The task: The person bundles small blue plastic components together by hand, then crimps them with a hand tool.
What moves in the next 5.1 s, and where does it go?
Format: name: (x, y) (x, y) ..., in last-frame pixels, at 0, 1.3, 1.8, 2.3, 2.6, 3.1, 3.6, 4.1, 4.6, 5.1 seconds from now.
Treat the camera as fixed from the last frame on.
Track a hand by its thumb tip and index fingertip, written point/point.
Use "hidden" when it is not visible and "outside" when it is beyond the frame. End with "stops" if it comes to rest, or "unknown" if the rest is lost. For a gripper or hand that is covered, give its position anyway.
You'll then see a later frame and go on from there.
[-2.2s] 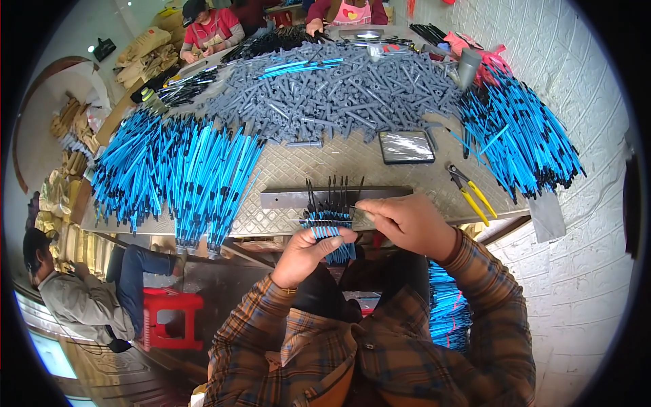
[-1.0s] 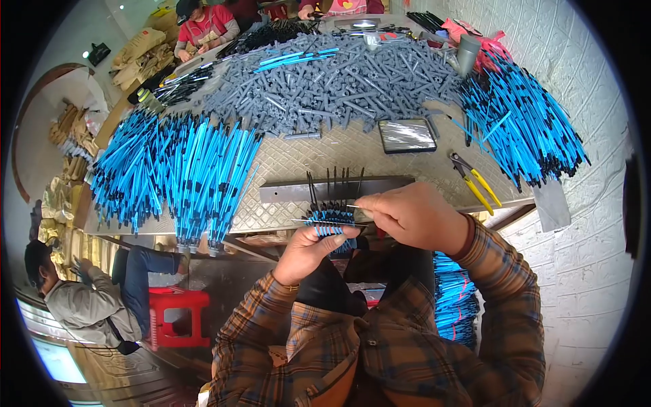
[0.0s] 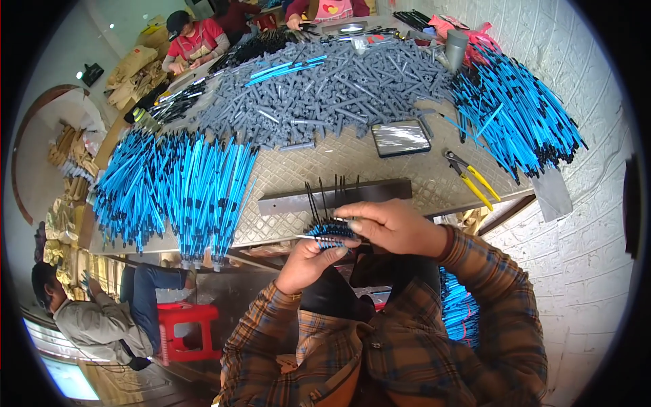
thin metal wire: (337, 218) (328, 233) hidden hidden hidden (310, 217) (308, 215) (307, 214) (306, 213) (312, 212)
left hand: (338, 256)/(347, 248) (341, 259)/(352, 250) (344, 256)/(350, 247) (345, 258)/(354, 247) (344, 257)/(354, 246) (338, 250)/(351, 241) (342, 253)/(354, 245) (350, 252)/(357, 244) (343, 241)/(350, 234) (339, 248)/(347, 239)
right hand: (348, 232)/(333, 218) (341, 237)/(330, 229) (341, 232)/(332, 221) (339, 232)/(327, 222) (332, 228)/(320, 219) (333, 221)/(317, 213) (340, 226)/(321, 218) (324, 226)/(319, 218) (304, 208)/(303, 203) (382, 136)/(379, 132)

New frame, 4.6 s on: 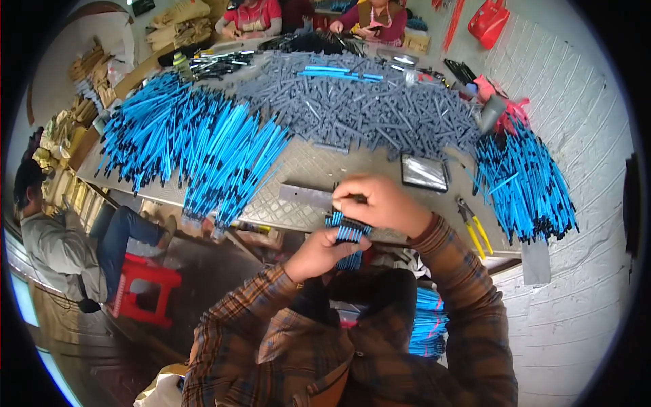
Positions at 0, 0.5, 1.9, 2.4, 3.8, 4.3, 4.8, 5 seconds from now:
thin metal wire: hidden hidden hidden (415, 186) (378, 200) (368, 195) (359, 195) (358, 194)
right hand: (341, 209)/(340, 204) (419, 172)/(416, 167) (427, 182)/(428, 180) (422, 191)/(424, 191) (391, 209)/(386, 201) (383, 204)/(377, 200) (373, 202)/(368, 198) (373, 200)/(368, 197)

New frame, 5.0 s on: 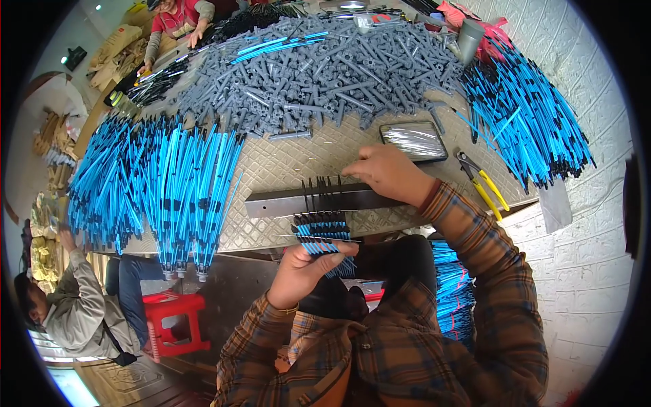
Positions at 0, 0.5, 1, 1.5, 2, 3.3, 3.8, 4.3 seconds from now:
bundle of blue and black ribs: (323, 234) (318, 238) (314, 237) (313, 241) (323, 254) (358, 310) (341, 285) (334, 297)
thin metal wire: (319, 213) (316, 217) (311, 217) (306, 220) hidden hidden hidden hidden
thin metal wire: (339, 176) (324, 180) (307, 178) hidden hidden (372, 291) (351, 276) (331, 260)
left hand: (340, 258)/(350, 249) (334, 260)/(345, 252) (324, 265)/(337, 258) (321, 266)/(334, 259) (327, 282)/(341, 274) (367, 322)/(370, 315) (339, 300)/(332, 281) (302, 277)/(302, 270)
right hand: (357, 179)/(351, 176) (344, 183)/(334, 177) (321, 183)/(313, 178) (327, 197)/(320, 187) (350, 212)/(334, 205) (350, 331)/(340, 311) (333, 295)/(333, 291) (325, 294)/(323, 295)

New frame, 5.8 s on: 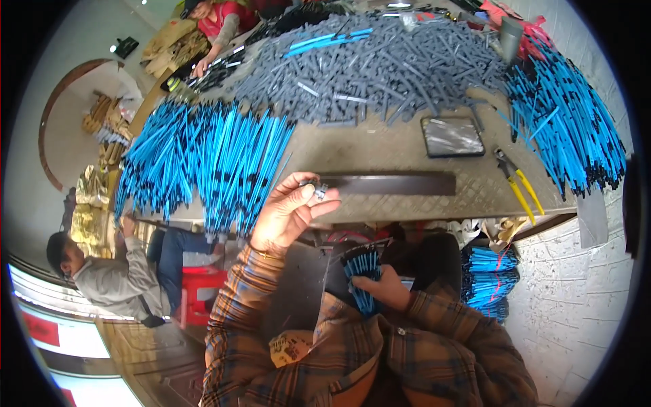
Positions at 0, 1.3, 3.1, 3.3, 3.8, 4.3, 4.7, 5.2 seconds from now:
thin metal wire: (366, 246) (346, 238) (348, 251) (346, 253) (347, 251) (354, 252) (358, 250) (362, 252)
gray plastic tube hub: (316, 190) (320, 242) (327, 256) (327, 260) (331, 252) (337, 250) (338, 250) (342, 256)
left hand: (308, 189)/(316, 172) (315, 244)/(318, 232) (328, 269)/(327, 247) (327, 273)/(327, 250) (335, 268)/(330, 248) (340, 263)/(336, 245) (341, 264)/(339, 243) (340, 269)/(341, 248)

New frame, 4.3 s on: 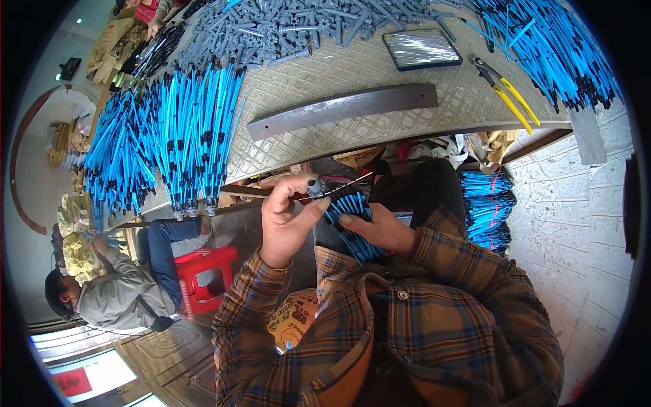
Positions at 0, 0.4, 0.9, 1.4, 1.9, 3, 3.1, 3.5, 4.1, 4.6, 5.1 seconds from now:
thin metal wire: (338, 188) (342, 185) (347, 187) (352, 178) (345, 188) (343, 172) (344, 172) (343, 178) (355, 180) (348, 173) (343, 180)
gray plastic tube hub: (316, 188) (318, 188) (323, 194) (325, 189) (321, 191) (325, 179) (326, 178) (328, 187) (333, 185) (332, 182) (322, 185)
left hand: (323, 204)/(314, 183) (324, 203)/(317, 179) (324, 210)/(321, 184) (327, 209)/(324, 186) (322, 209)/(325, 193) (330, 197)/(333, 174) (331, 195)/(334, 173) (333, 209)/(338, 183) (344, 202)/(349, 179) (342, 198)/(346, 179) (336, 201)/(338, 181)
right hand: (341, 219)/(341, 226) (343, 217)/(340, 225) (344, 221)/(340, 231) (343, 217)/(339, 224) (339, 219)/(341, 228) (353, 207)/(342, 202) (354, 206)/(343, 197) (353, 213)/(345, 206) (358, 216)/(362, 201) (357, 213)/(349, 212) (360, 213)/(359, 204)

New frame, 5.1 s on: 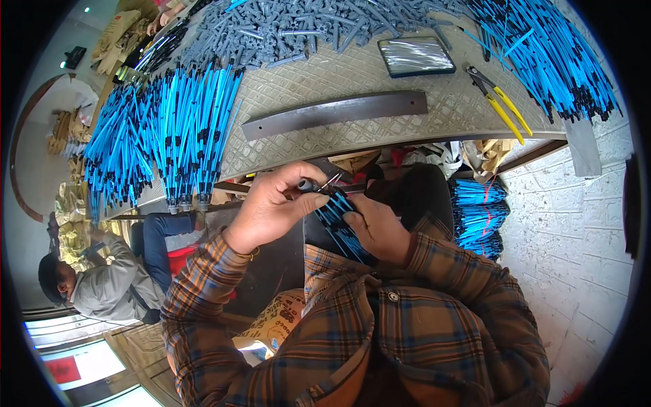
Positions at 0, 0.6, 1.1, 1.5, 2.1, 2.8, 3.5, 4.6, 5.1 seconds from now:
bundle of blue and black ribs: (343, 223) (349, 220) (349, 218) (344, 216) (343, 229) (325, 233) (339, 226) (328, 232) (329, 233)
thin metal wire: (330, 182) (349, 191) hidden hidden hidden hidden hidden (329, 197) (325, 199)
gray plastic tube hub: (308, 186) (321, 188) (321, 183) (310, 179) (312, 199) (267, 221) (319, 197) (312, 201) (313, 202)
yellow-handled pliers: (498, 101) (498, 101) (498, 101) (498, 101) (498, 101) (498, 101) (498, 101) (374, 177) (369, 183)
left hand: (321, 202)/(324, 183) (334, 197)/(334, 178) (341, 186)/(338, 180) (325, 180)/(330, 174) (336, 196)/(329, 193) (298, 210)/(284, 205) (340, 198)/(330, 184) (335, 205)/(322, 195) (335, 213)/(322, 198)
right hand: (345, 215)/(345, 206) (352, 216)/(356, 214) (353, 212)/(351, 201) (350, 209)/(351, 199) (353, 221)/(351, 212) (343, 206)/(336, 185) (335, 197)/(339, 186) (416, 176)/(400, 166) (410, 186)/(397, 175)

